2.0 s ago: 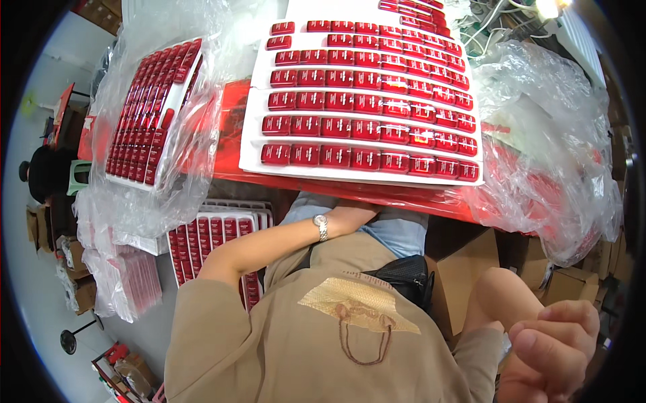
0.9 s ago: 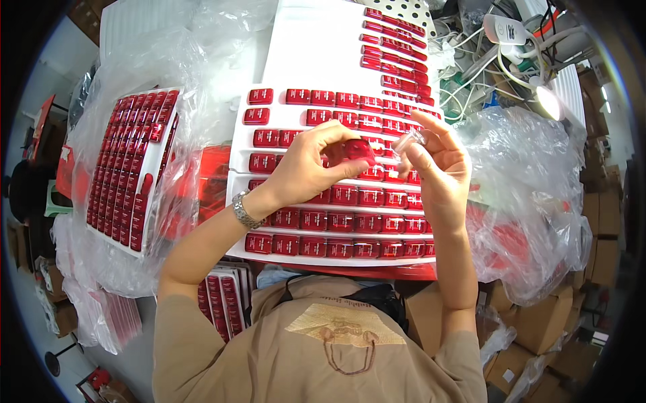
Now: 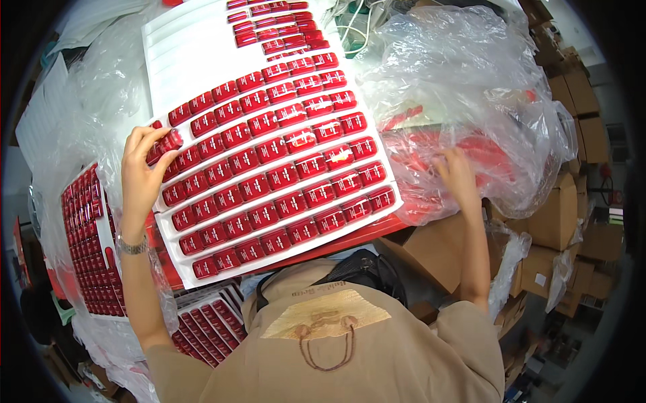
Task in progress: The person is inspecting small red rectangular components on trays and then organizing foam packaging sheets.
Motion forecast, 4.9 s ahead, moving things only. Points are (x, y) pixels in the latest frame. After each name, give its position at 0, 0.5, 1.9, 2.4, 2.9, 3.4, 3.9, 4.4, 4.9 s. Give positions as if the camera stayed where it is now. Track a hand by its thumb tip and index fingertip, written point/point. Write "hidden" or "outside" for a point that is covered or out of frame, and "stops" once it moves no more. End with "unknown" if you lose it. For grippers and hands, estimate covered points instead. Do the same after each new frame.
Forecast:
white tray of red bottles: (273, 166) (273, 166) (273, 166) (273, 166) (273, 166) (273, 166) (262, 156) (256, 159) (246, 167)
small red bottle: (165, 145) (166, 138) (178, 139) stops
small red bottle: (155, 126) hidden (154, 133) (204, 137) (154, 130) (150, 135) stops
left hand: (173, 151)/(167, 131) (174, 141)/(166, 128) (157, 133)/(150, 120) (206, 148)/(199, 128) (156, 133)/(151, 125) (136, 179)/(139, 171) (179, 238)/(181, 230) (182, 249)/(175, 228) (162, 257)/(172, 228)
right hand: (437, 158)/(440, 149) (432, 135)/(431, 120) (426, 177)/(428, 164) (279, 101)/(273, 72) (280, 100)/(268, 83) (395, 54)/(366, 43) (367, 63)/(359, 61) (356, 63)/(325, 69) (360, 53)/(314, 62)

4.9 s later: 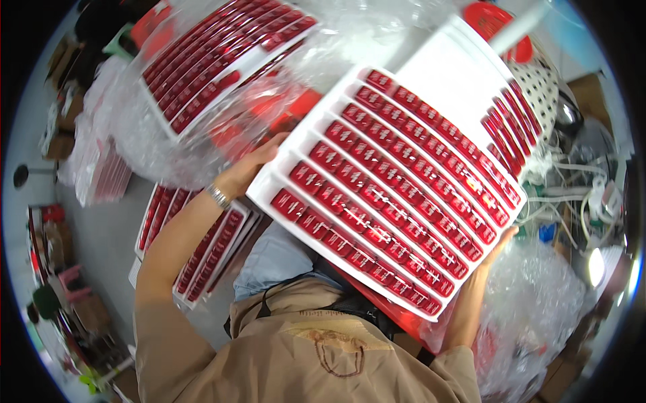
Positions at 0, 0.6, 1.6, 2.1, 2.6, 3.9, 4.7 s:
white tray of red bottles: (396, 186) (394, 187) (155, 234) (167, 229) (183, 227) (162, 179) (162, 179)
white tray of red bottles: (222, 58) (222, 58) (222, 58) (222, 58) (222, 58) (210, 62) (389, 187)
left hand: (278, 148)/(301, 140) (276, 139)/(308, 128) (106, 313)/(109, 296) (145, 312)/(149, 292) (167, 298)/(174, 282) (150, 72)/(150, 74) (333, 85)/(345, 78)
right hand: (520, 226)/(496, 193) (523, 225)/(504, 195) (133, 150)/(140, 149) (141, 143)/(143, 152) (169, 146)/(168, 157) outside/(307, 1) (444, 282)/(451, 283)

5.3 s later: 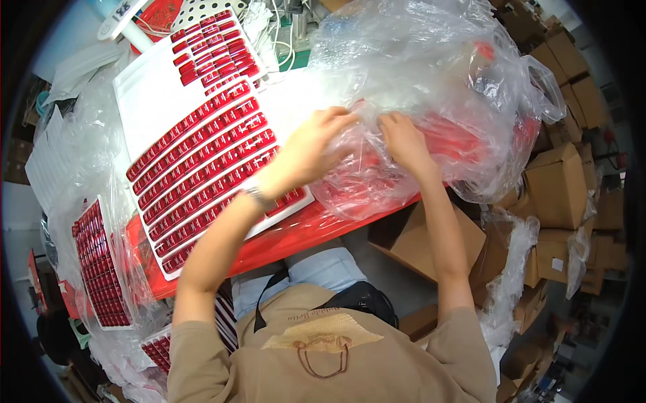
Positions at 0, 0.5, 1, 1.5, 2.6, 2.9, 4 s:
large clear plastic bag: (434, 101) (414, 98) (404, 98) stops
small red bottle: hidden hidden (251, 111) (251, 111) (250, 135) (216, 145) (191, 99)
left hand: (347, 153)/(356, 122) (285, 102)/(283, 91) (249, 96)/(245, 86) (246, 107)/(241, 95) (252, 140)/(251, 125) (234, 145)/(232, 132) (193, 101)/(181, 90)
right hand: (381, 131)/(383, 122) (402, 124)/(399, 119) (368, 79)/(368, 71) (280, 125)/(280, 123) (282, 101)/(278, 102) (226, 135)/(224, 94) (367, 95)/(367, 93)

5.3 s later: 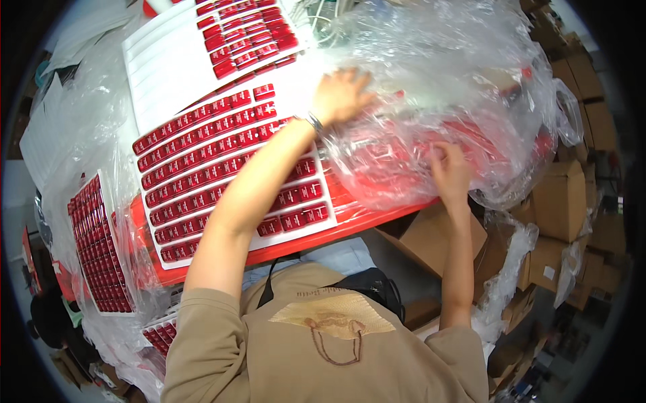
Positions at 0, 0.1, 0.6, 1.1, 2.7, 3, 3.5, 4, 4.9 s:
small red bottle: (294, 124) (294, 124) (294, 124) (297, 155) (212, 86) (213, 83) (206, 79) stops
left hand: (374, 95)/(366, 71) (351, 81)/(344, 65) (294, 139)/(288, 122) (310, 158)/(296, 137) (213, 90)/(214, 75) (216, 69)/(198, 54) (209, 79)/(203, 75) (210, 70)/(179, 69) (317, 210)/(313, 183)
right hand: (437, 151)/(442, 144) (424, 164)/(431, 149) (427, 113)/(434, 102) (302, 147)/(305, 128) (336, 90)/(333, 86) (323, 108)/(322, 93) (327, 120)/(316, 102) (335, 112)/(338, 104) (334, 186)/(334, 172)

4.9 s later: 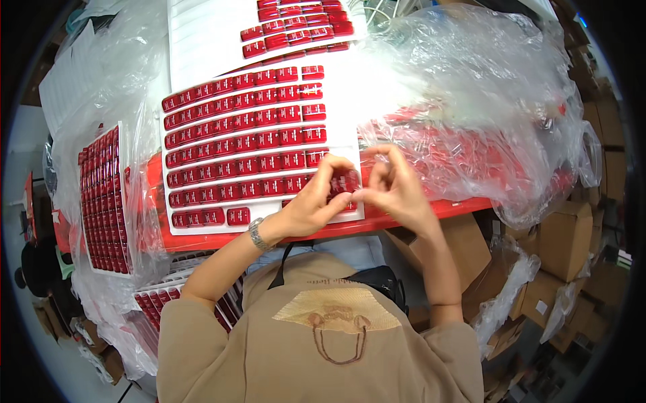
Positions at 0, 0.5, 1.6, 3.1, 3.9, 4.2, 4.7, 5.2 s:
small red bottle: (343, 184) (348, 180) (251, 15) hidden hidden hidden hidden (242, 10)
small red bottle: hidden hidden (322, 184) (327, 217) (329, 182) (329, 184) (335, 181) (335, 181)
left hand: (349, 199)/(351, 171) (344, 183)/(346, 173) (260, 20)/(248, 15) (320, 230)/(322, 209) (326, 197)/(324, 176) (326, 193)/(325, 173) (313, 166)/(309, 146) (319, 178)/(317, 156)
right hand: (371, 179)/(373, 165) (451, 148)/(457, 143) (407, 175)/(405, 166) (340, 227)/(356, 227) (366, 180)/(369, 160) (425, 165)/(426, 159) (450, 142)/(458, 134) (372, 178)/(392, 152)

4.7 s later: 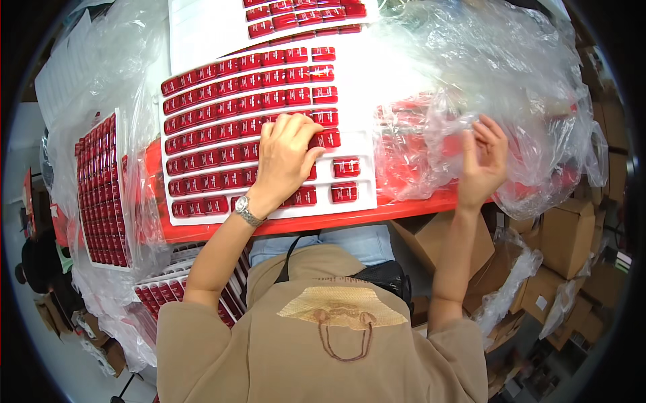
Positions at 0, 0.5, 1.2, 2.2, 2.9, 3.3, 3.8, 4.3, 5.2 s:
large clear plastic bag: (485, 106) (485, 106) (500, 131) (488, 106) (488, 106) (488, 106) (488, 106) (488, 106) (485, 117)
small red bottle: (325, 139) (337, 151) hidden hidden hidden hidden hidden hidden hidden
small red bottle: (325, 118) (325, 118) hidden (330, 124) (346, 117) stops
small red bottle: (324, 95) (324, 95) (324, 95) (324, 95) (326, 78) (336, 115) (317, 108) (337, 96) hidden
left hand: (323, 152)/(319, 131) (330, 164)/(328, 141) (456, 40)/(454, 19) (331, 135)/(326, 114) (336, 90)/(336, 68) (344, 133)/(336, 94) (342, 123)/(346, 104) (322, 84)/(322, 65) (404, 46)/(383, 3)
right hand: (466, 132)/(474, 125) (387, 166)/(408, 139) (447, 60)/(445, 55) (345, 126)/(337, 116) (433, 73)/(432, 59) (409, 108)/(407, 85) (422, 115)/(435, 81) (476, 114)/(482, 106) (444, 145)/(453, 123)

